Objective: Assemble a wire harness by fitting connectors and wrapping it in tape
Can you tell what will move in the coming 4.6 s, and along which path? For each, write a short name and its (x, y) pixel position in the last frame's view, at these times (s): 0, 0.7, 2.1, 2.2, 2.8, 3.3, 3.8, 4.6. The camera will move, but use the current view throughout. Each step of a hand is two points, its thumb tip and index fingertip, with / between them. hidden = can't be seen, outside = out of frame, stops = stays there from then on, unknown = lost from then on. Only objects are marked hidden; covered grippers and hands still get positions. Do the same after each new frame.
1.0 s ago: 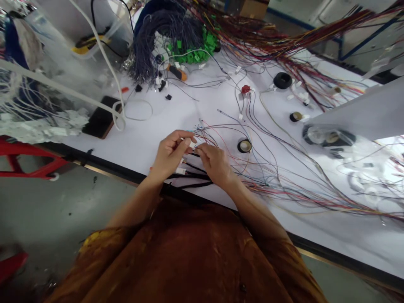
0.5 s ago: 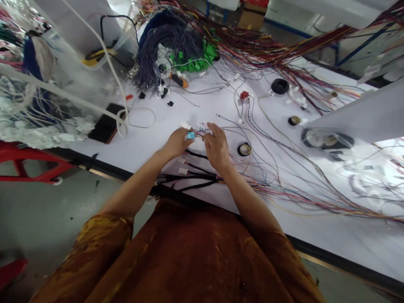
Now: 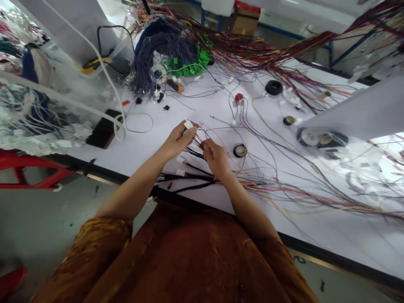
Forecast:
wire harness branch with light blue connector: (197, 139) (208, 148) (204, 142) (205, 142) (205, 142) (205, 146) (193, 159) (191, 155)
black tape roll: (240, 151) (240, 151) (240, 151) (240, 151) (240, 151) (240, 151) (240, 151) (211, 149)
left hand: (198, 129)/(197, 131) (207, 144)/(203, 149) (210, 144)/(202, 154) (210, 144)/(203, 154) (211, 145)/(204, 155) (208, 145)/(204, 153) (197, 154)/(194, 158) (195, 156)/(192, 159)
right hand: (204, 145)/(200, 151) (211, 153)/(207, 159) (203, 128)/(206, 132) (204, 126)/(207, 131) (203, 122)/(205, 128) (206, 149)/(206, 154) (211, 167)/(208, 166) (210, 149)/(209, 141)

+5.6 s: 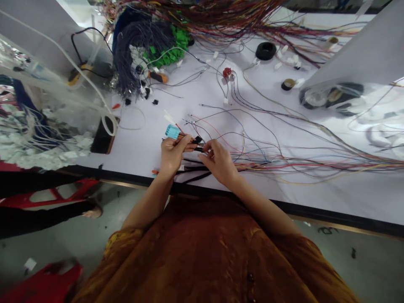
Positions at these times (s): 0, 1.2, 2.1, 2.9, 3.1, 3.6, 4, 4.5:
wire harness branch with light blue connector: (186, 140) (183, 141) hidden (195, 146) (191, 139) (188, 137) (200, 146) (199, 154)
black tape roll: (206, 151) (202, 137) (205, 133) (207, 138) (210, 138) (206, 150) (204, 144) (202, 137)
right hand: (199, 157)/(202, 154) (203, 127)/(201, 129) (205, 130)/(202, 128) (207, 130)/(206, 131) (212, 134)/(210, 133) (205, 150)/(206, 143) (198, 161)/(194, 153) (205, 150)/(203, 152)

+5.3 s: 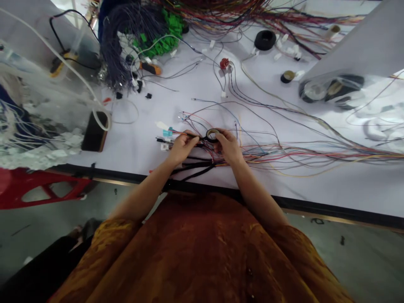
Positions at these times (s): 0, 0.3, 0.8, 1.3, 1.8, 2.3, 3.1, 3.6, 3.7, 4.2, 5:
wire harness branch with light blue connector: (188, 136) (184, 132) (179, 133) (180, 133) (193, 127) (194, 147) (187, 133) (189, 136) (189, 138) (187, 135) (185, 135)
black tape roll: (213, 136) (204, 130) (204, 130) (205, 128) (198, 149) (196, 133) (209, 140) hidden hidden hidden (284, 100)
left hand: (199, 136)/(197, 138) (197, 130)/(194, 135) (191, 130)/(188, 135) (194, 131)/(189, 136) (200, 129)/(196, 136) (202, 144)/(205, 144) (202, 137)/(201, 139) (207, 140)/(203, 142) (208, 142)/(204, 145) (203, 141)/(200, 142) (191, 132)/(185, 137)
right hand: (215, 133)/(215, 131) (223, 143)/(223, 144) (218, 134)/(218, 137) (211, 129)/(211, 123) (196, 152)/(196, 140) (207, 133)/(206, 133) (207, 145)/(204, 136) (207, 143)/(205, 145) (208, 147)/(206, 150) (194, 167)/(197, 173) (197, 145)/(198, 147)

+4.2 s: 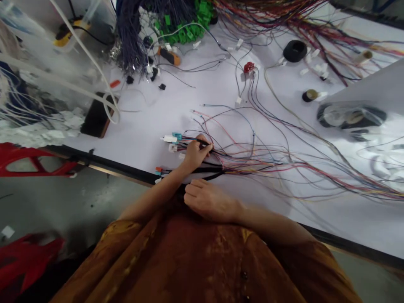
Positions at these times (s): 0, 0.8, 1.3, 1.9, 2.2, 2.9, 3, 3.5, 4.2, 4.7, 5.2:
red connector with wires: (249, 68) (249, 68) (249, 68) (249, 68) (249, 68) (249, 68) (249, 68) (249, 68) (249, 68) (264, 60) (198, 121)
left hand: (212, 149)/(209, 149) (202, 138)/(195, 142) (187, 128)/(174, 115) (211, 125)/(210, 127) (207, 127)/(206, 130) (208, 127)/(206, 132) (207, 126)/(205, 131) (201, 117)/(209, 120) (203, 118)/(203, 104) (205, 120)/(208, 121) (205, 121)/(206, 121)
right hand: (200, 176)/(202, 183) (206, 152)/(205, 154) (209, 152)/(203, 153) (207, 152)/(204, 151) (243, 106)/(240, 106) (259, 83)/(261, 83) (255, 80)/(254, 83) (221, 137)/(219, 142) (273, 109)/(265, 114) (276, 67)/(277, 71) (210, 140)/(208, 146)

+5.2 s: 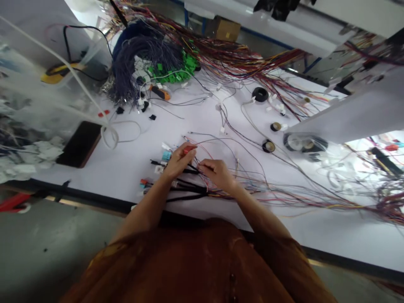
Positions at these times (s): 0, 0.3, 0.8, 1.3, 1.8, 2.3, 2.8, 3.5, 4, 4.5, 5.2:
thin yellow wire: hidden hidden (236, 176) (236, 179) (236, 183) (258, 193) (235, 198) (238, 188) (241, 195) (209, 144) (205, 155)
left hand: (195, 150)/(195, 148) (190, 146)/(192, 148) (186, 142)/(191, 150) (185, 142)/(191, 151) (187, 142)/(190, 151) (185, 143)/(189, 150) (186, 144)/(189, 151) (187, 144)/(189, 152) (187, 143)/(191, 148) (185, 143)/(191, 147) (189, 148)/(190, 145)
right hand: (200, 166)/(198, 172) (233, 166)/(228, 168) (238, 193)/(234, 196) (233, 194)/(233, 196) (236, 198)/(234, 199) (298, 199)/(280, 208) (229, 206)/(221, 206) (244, 195)/(237, 191) (227, 203)/(216, 203) (204, 151)/(205, 155) (204, 156)/(204, 161)

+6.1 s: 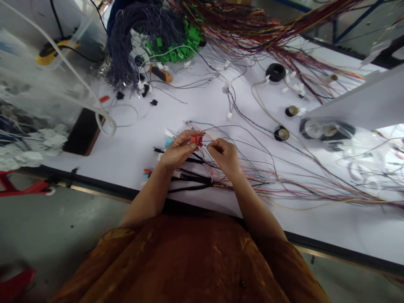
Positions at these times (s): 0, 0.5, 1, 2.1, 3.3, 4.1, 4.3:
red connector with wires: (197, 140) (199, 142) (202, 142) (196, 141) (198, 141) (202, 146) (202, 146)
left hand: (198, 145)/(198, 135) (196, 141)/(196, 138) (200, 143)/(199, 140) (193, 137)/(196, 134) (195, 136)/(197, 137) (201, 141)/(203, 142) (201, 141)/(203, 142)
right hand: (210, 147)/(210, 152) (208, 149)/(208, 153) (209, 145)/(209, 150) (209, 142)/(208, 143) (209, 144)/(208, 149) (208, 146)/(206, 152) (208, 149)/(207, 154)

